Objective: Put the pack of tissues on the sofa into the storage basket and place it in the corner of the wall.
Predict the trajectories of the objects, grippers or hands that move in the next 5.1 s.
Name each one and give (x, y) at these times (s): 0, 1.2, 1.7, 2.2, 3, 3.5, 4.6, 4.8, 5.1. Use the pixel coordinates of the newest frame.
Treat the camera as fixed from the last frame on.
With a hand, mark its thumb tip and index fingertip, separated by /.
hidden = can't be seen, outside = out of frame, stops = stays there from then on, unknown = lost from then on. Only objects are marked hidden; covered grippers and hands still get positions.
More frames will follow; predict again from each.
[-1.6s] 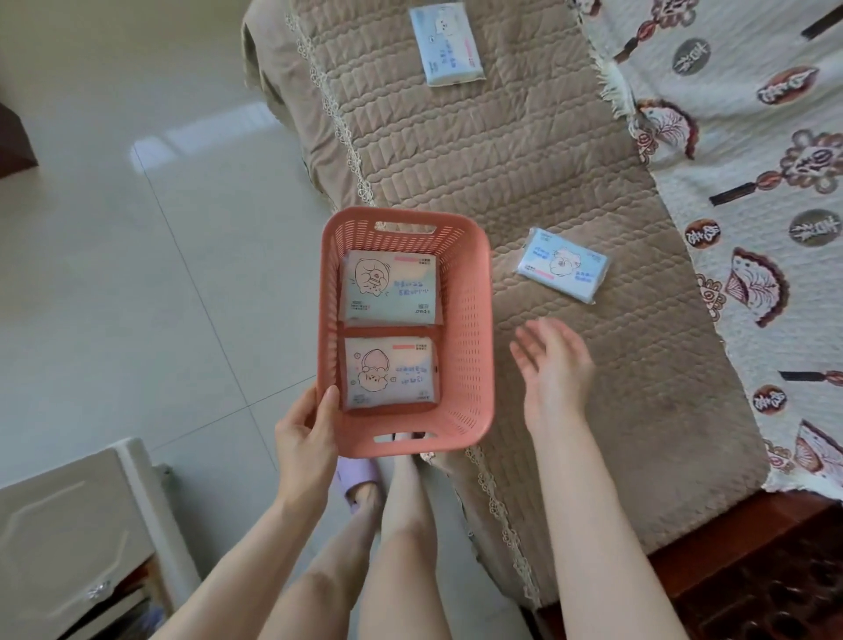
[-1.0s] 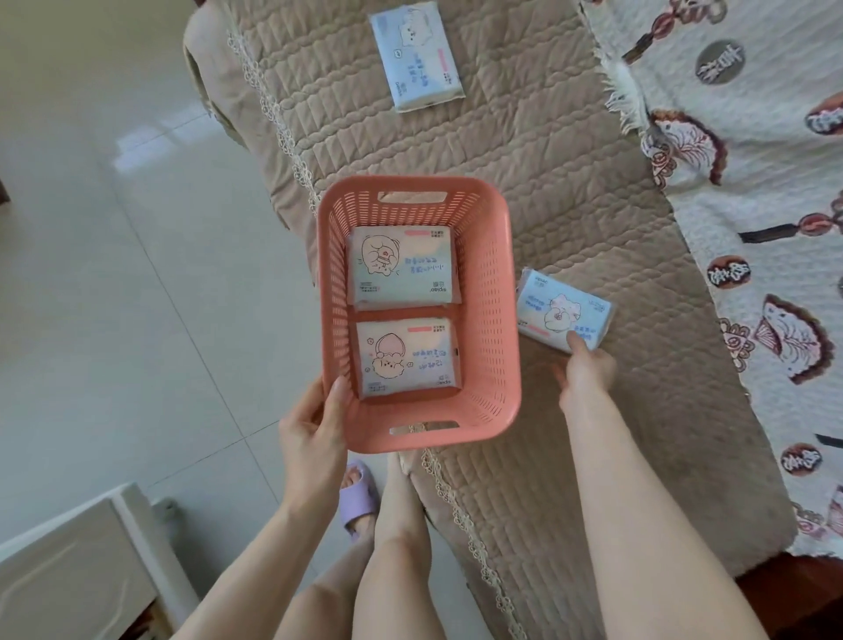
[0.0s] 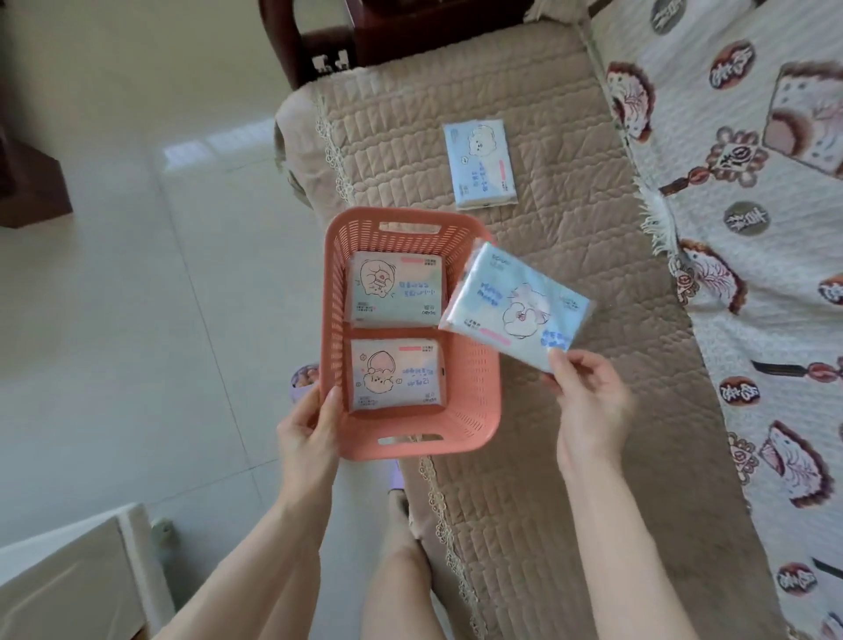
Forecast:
pink plastic storage basket: (411, 333) (289, 155) (326, 118) (308, 107) (48, 58) outside outside outside outside
blue tissue pack with cartoon cat: (518, 307) (259, 166) (308, 112) (293, 93) hidden hidden hidden hidden hidden
blue tissue pack with cartoon dog: (479, 164) (479, 164) (481, 162) (472, 117) (99, 119) outside outside outside outside
left hand: (340, 387)/(355, 371) (215, 206)/(228, 194) (250, 155)/(266, 154) (231, 144)/(249, 146) outside/(18, 129) outside outside outside outside
right hand: (553, 351)/(563, 355) (436, 163)/(447, 166) (472, 177)/(478, 186) (473, 143)/(479, 134) (126, 100)/(99, 77) outside outside outside outside

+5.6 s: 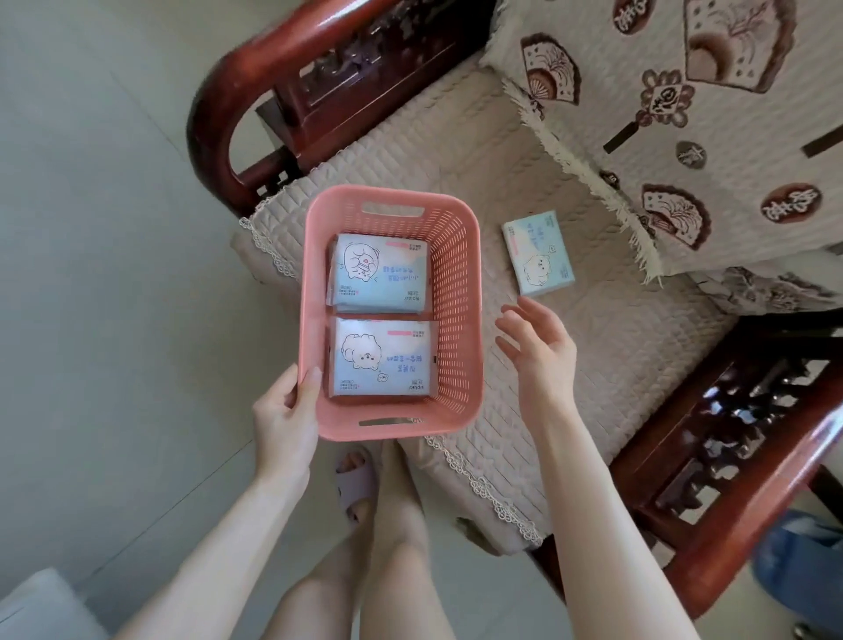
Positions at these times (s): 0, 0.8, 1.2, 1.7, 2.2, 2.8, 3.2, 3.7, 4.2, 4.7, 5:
pink plastic storage basket: (391, 313) (453, 205) (445, 215) (432, 261) (360, 292) (472, 299) outside outside outside (782, 425) (719, 396)
blue tissue pack with cartoon dog: (382, 358) (452, 236) (440, 244) (407, 290) (324, 301) (420, 277) (782, 447) outside outside (766, 413) (705, 386)
blue-green tissue pack with cartoon dog: (539, 253) (543, 254) (571, 211) (437, 232) (406, 261) (512, 350) outside outside outside (797, 448) (730, 414)
left hand: (317, 365)/(320, 375) (387, 245)/(406, 227) (375, 248)/(389, 232) (342, 282)/(361, 267) (273, 238)/(290, 229) (338, 300)/(350, 252) (662, 431)/(707, 381) outside outside (747, 419)/(733, 402) (688, 391)/(682, 380)
right hand: (505, 314)/(513, 299) (533, 277)/(537, 289) (570, 241)/(572, 238) (460, 251)/(453, 257) (467, 260)/(494, 244) (556, 412)/(554, 389) outside outside outside (796, 480)/(801, 470) (732, 440)/(733, 431)

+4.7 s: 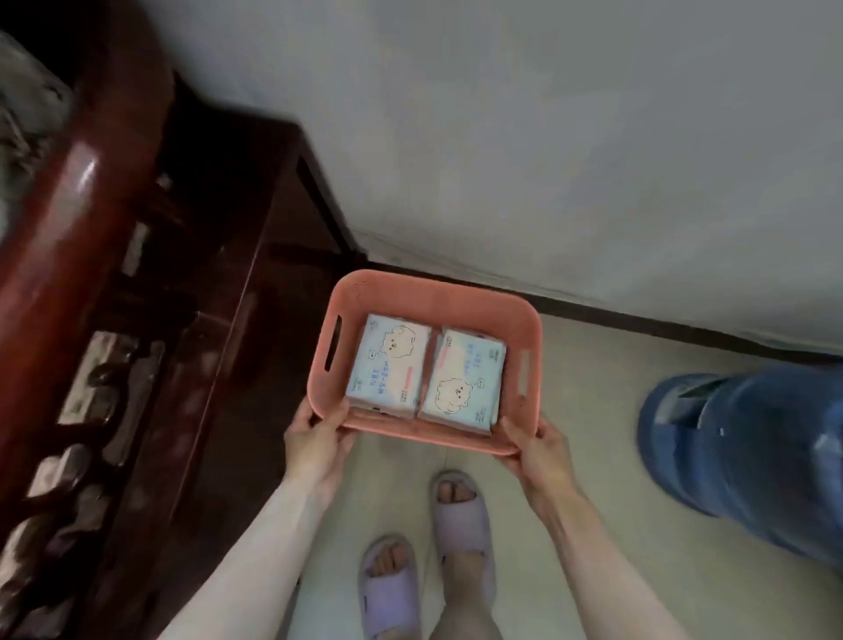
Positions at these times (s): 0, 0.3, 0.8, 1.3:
pink plastic storage basket: (425, 363) (425, 341) (422, 328) (422, 327)
blue tissue pack with cartoon dog: (390, 364) (398, 342) (398, 325) (398, 325)
blue-green tissue pack with cartoon dog: (465, 380) (452, 354) (448, 336) (448, 335)
left hand: (348, 403)/(338, 383) (369, 369)/(365, 356) (367, 356)/(366, 347) (365, 353)/(365, 345)
right hand: (501, 423)/(501, 401) (478, 382)/(480, 367) (469, 367)/(469, 353) (467, 365)/(470, 351)

